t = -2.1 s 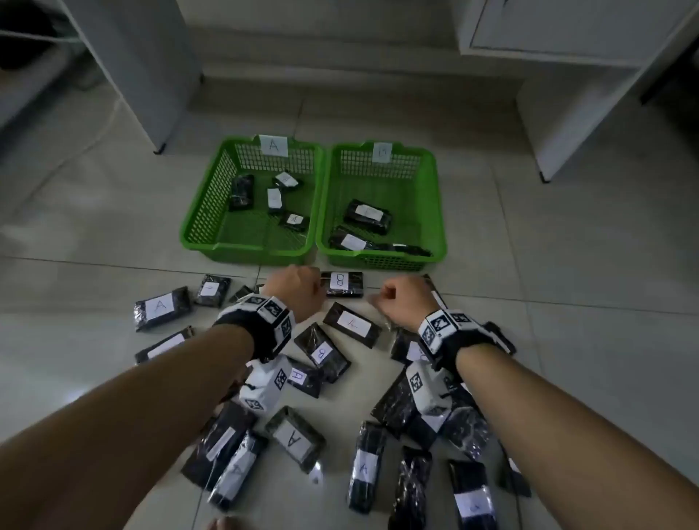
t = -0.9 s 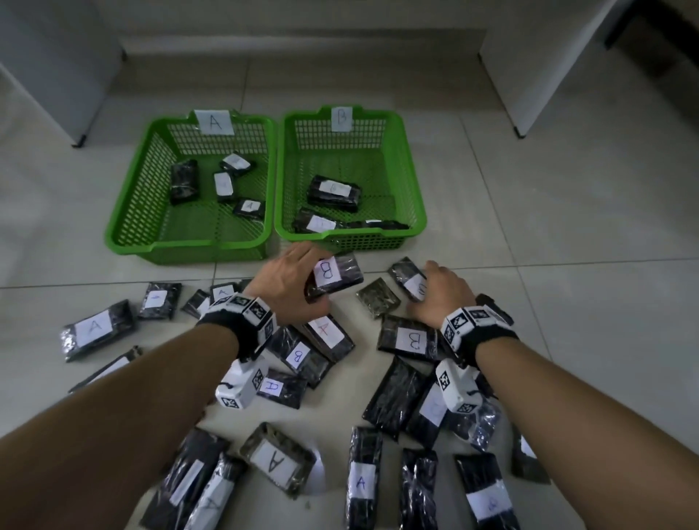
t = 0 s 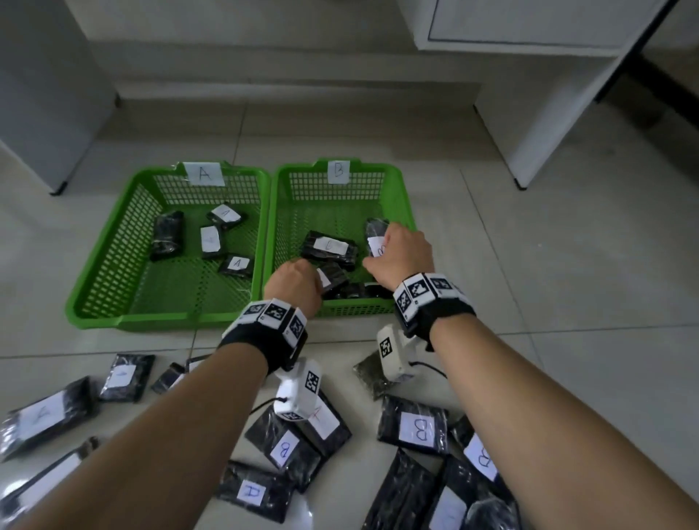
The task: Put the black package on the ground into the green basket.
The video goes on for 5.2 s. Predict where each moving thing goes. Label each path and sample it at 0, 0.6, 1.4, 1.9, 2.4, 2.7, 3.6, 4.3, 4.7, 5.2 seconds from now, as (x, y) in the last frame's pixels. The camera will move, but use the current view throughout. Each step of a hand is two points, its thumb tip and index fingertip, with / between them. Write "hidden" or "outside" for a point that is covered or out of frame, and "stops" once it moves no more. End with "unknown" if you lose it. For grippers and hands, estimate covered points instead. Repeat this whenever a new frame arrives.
black package with B label: (331, 278) (325, 280) (317, 283) (317, 283) (317, 283) hidden hidden hidden hidden hidden
narrow black package with B label: (377, 239) (375, 261) (375, 261) (375, 261) (375, 261) (375, 261) hidden hidden hidden hidden
small square package with red B label: (372, 374) (372, 374) (379, 359) (388, 349) (363, 322) (331, 277) (308, 286) stops
wide black package with B label: (415, 426) (415, 426) (451, 383) (451, 352) (453, 295) (411, 274) (375, 271) stops
black package with blue B label: (478, 454) (478, 454) (478, 454) (478, 454) (478, 454) (478, 454) (478, 454) (494, 462) (452, 407) (361, 284)
black package with white label: (504, 426) (504, 426) (504, 426) (504, 426) (504, 426) (504, 426) (504, 426) (504, 426) (493, 424) (455, 364)
left hand: (309, 288)/(316, 290) (325, 299)/(333, 302) (363, 399)/(375, 349) (368, 387)/(386, 345) (340, 327)/(354, 308) (305, 275)/(313, 265) (309, 283)/(307, 280) (481, 458)/(483, 424) (439, 406)/(436, 387) (352, 282)/(349, 272)
right hand: (373, 261)/(388, 248) (389, 274)/(396, 273) (449, 421)/(461, 368) (449, 378)/(459, 342) (475, 297)/(450, 303) (400, 299)/(421, 270) (419, 299)/(416, 282) (541, 455)/(540, 431) (492, 453)/(515, 403) (454, 379)/(452, 339)

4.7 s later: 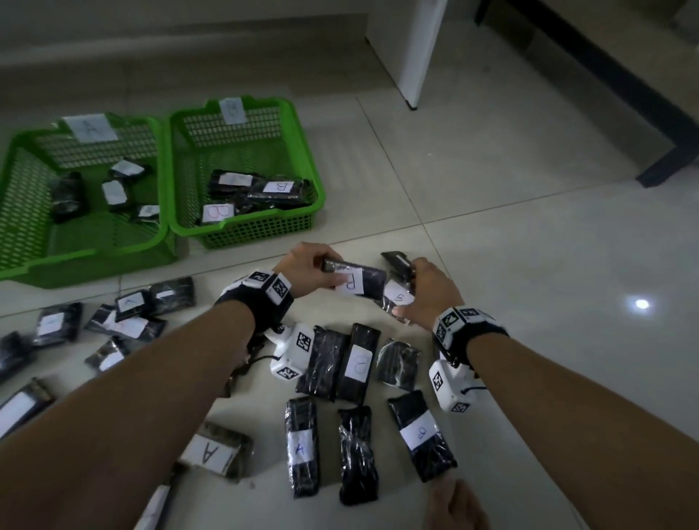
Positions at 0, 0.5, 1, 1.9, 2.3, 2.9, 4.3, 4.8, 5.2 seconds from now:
black package with blue B label: (354, 280) (252, 190) (207, 146) (212, 166) stops
black package with white label: (398, 295) (349, 246) (273, 157) (266, 167) stops
flat black package with blue A label: (398, 263) (398, 263) (398, 263) (398, 263) (378, 264) (312, 269) (145, 213) hidden hidden
black package with red A label: (254, 320) (254, 320) (254, 320) (254, 320) (250, 321) (242, 322) (45, 227) (8, 249) (8, 249)
slim black package with red A label: (124, 325) (124, 325) (124, 325) (124, 325) (124, 325) (124, 325) (124, 325) (124, 325) (114, 334)
small black package with A label: (132, 303) (132, 303) (132, 303) (132, 303) (132, 303) (132, 303) (132, 303) (129, 295) (153, 298)
left hand: (343, 281)/(340, 269) (246, 190)/(242, 183) (211, 156)/(193, 134) (281, 165)/(279, 178) (307, 286)/(316, 287) (223, 326)/(240, 309) (47, 223)/(66, 251) (104, 336)/(119, 303) (101, 355)/(94, 327)
right hand: (395, 313)/(410, 274) (345, 252)/(343, 225) (259, 170)/(277, 153) (350, 197)/(351, 195) (370, 255)/(373, 260) (323, 268)/(306, 259) (102, 240)/(123, 231) (143, 308)/(122, 298) (144, 316)/(138, 297)

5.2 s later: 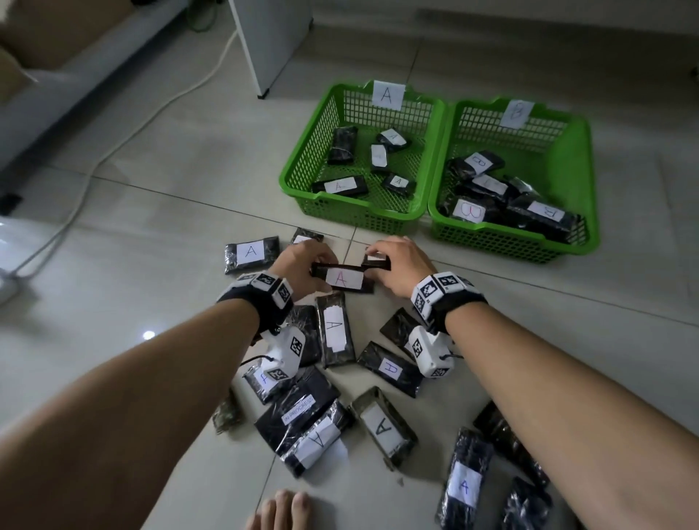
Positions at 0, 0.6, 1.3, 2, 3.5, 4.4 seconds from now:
slim black package with red A label: (343, 278) (324, 174) (341, 187) (341, 187) hidden hidden
small black package with A label: (376, 261) (392, 222) (385, 185) (376, 198) stops
large glossy package with A label: (251, 255) hidden hidden (268, 256) (340, 186) (344, 186)
small square black package with A label: (307, 238) (307, 238) (307, 238) (300, 247) (370, 186) hidden
long black package with long white label: (252, 300) (252, 300) (252, 300) (252, 300) (252, 300) (281, 239)
long black package with large A label: (335, 328) (335, 328) (335, 328) (335, 328) (335, 328) (335, 270)
left hand: (328, 289)/(333, 264) (317, 182)/(311, 163) (318, 174)/(305, 192) (251, 278)/(255, 244) (324, 181)/(320, 180) (277, 261)/(272, 234)
right hand: (368, 274)/(368, 255) (383, 239)/(395, 217) (363, 199)/(384, 200) (299, 272)/(298, 250) (362, 185)/(373, 200) (320, 280)/(334, 261)

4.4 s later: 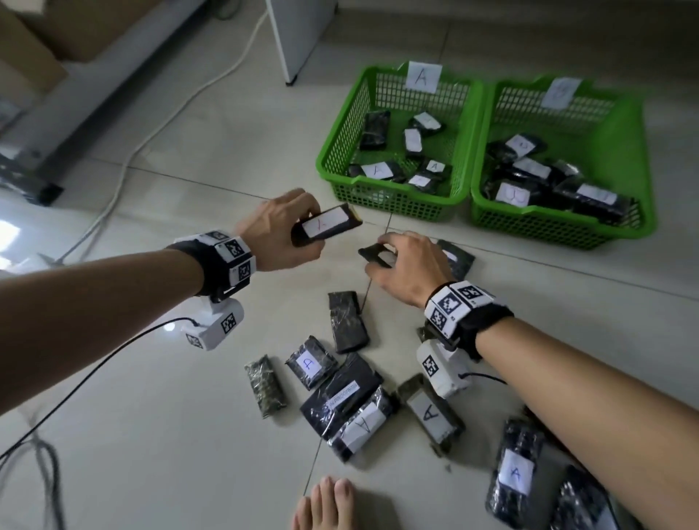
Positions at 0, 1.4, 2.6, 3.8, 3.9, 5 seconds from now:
long black package with long white label: (325, 224) (361, 163) stops
long black package with large A label: (379, 256) (422, 168) (422, 168) hidden hidden hidden
dark wrapped package with blue A label: (347, 320) (347, 320) (432, 196) (387, 156) (388, 156) (381, 169)
flat dark package with small white label: (454, 258) hidden (452, 253) (429, 167) (426, 166) (424, 174)
small greenish package with A label: (265, 386) (265, 386) (265, 386) (265, 386) (265, 386) (296, 351)
small glossy package with blue A label: (310, 362) (310, 362) (310, 362) (310, 362) (310, 362) (344, 300)
left hand: (322, 245)/(315, 219) (363, 224)/(375, 215) (408, 223)/(423, 209) (376, 164)/(377, 157) (373, 162)/(374, 155) (287, 360)/(278, 343)
right hand: (364, 265)/(376, 247) (417, 213)/(422, 211) (455, 258)/(468, 254) (437, 169)/(442, 175) (433, 171)/(438, 176) (341, 331)/(342, 280)

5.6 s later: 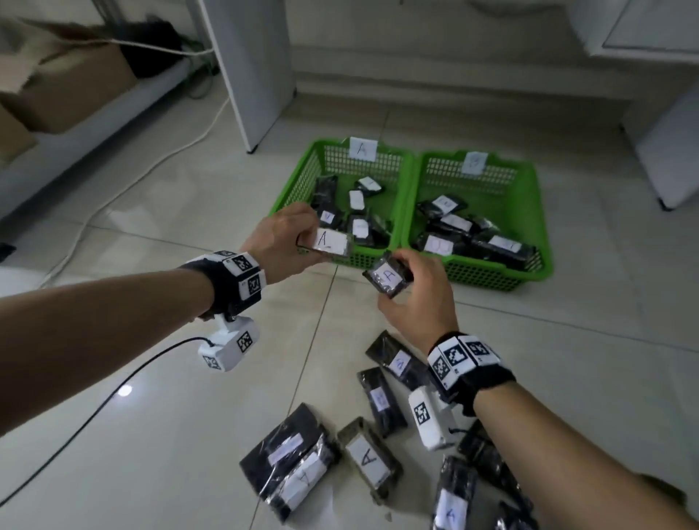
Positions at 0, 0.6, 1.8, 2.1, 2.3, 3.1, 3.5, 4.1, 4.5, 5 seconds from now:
small greenish package with A label: (328, 242) (330, 218) (328, 225) stops
small glossy package with blue A label: (388, 275) (376, 212) (375, 227) stops
black package with small blue A label: (380, 400) (380, 400) (385, 406) (386, 400) (400, 347) (362, 209) stops
black package with small blue B label: (399, 361) (399, 361) (417, 358) (427, 357) (440, 343) (447, 212) (440, 220) (446, 226) stops
broad glossy black package with B label: hidden hidden hidden hidden hidden (493, 433) (493, 433) (493, 433) (490, 440) (486, 364)
long black package with faint B label: hidden hidden hidden hidden hidden (537, 455) (537, 455) (537, 455) (535, 463) (590, 385)
left hand: (325, 261)/(305, 247) (328, 228)/(316, 215) (370, 395)/(391, 380) (370, 397)/(387, 375) (384, 354)/(396, 334) (362, 212)/(352, 207) (362, 208)/(348, 215) (510, 357)/(513, 351) (477, 439)/(520, 440) (475, 363)/(479, 353)
right hand: (383, 296)/(395, 258) (370, 219)/(378, 214) (431, 385)/(434, 369) (438, 385)/(439, 367) (446, 370)/(447, 347) (460, 227)/(461, 219) (455, 235)/(451, 231) (585, 389)/(579, 375) (535, 471)/(551, 423) (589, 393)/(612, 375)

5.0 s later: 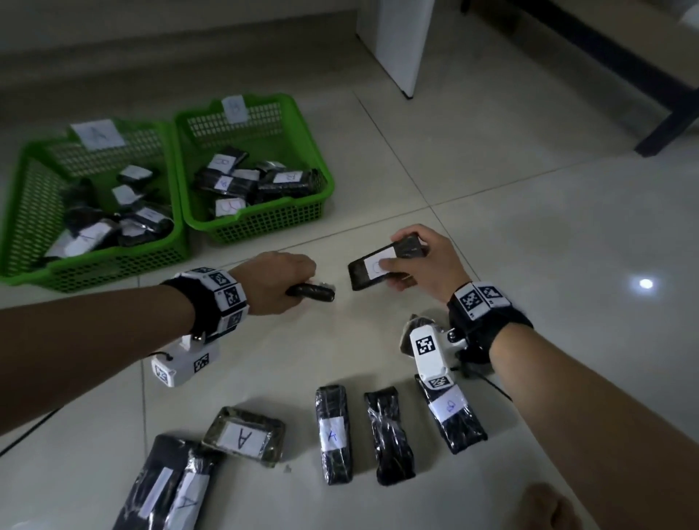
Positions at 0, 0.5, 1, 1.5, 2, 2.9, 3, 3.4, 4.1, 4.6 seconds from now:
broad glossy black package with B label: (312, 291) (246, 217) (196, 156) (216, 152) (215, 168) stops
long black package with faint B label: (386, 262) (337, 222) (291, 164) (277, 161) (291, 157) stops
square shiny package with B label: (414, 333) (414, 333) (414, 333) (414, 333) (414, 333) (427, 343) (423, 318) (316, 234) (35, 199) (72, 171)
long narrow package with A label: hidden hidden hidden hidden hidden (466, 331) (465, 319) (394, 251) (153, 189) (117, 209)
left hand: (299, 296)/(299, 285) (247, 250)/(225, 215) (202, 180)/(178, 162) (223, 164)/(200, 156) (265, 172)/(255, 175) (420, 368)/(451, 339) (419, 341)/(444, 311) (309, 245)/(320, 212) (53, 222)/(29, 180) (76, 189)/(41, 157)
right hand: (384, 269)/(394, 247) (334, 242)/(355, 220) (276, 170)/(286, 160) (268, 159)/(284, 159) (301, 179)/(306, 175) (466, 362)/(475, 342) (464, 350)/(473, 327) (392, 284)/(405, 259) (160, 207)/(168, 185) (149, 206)/(161, 215)

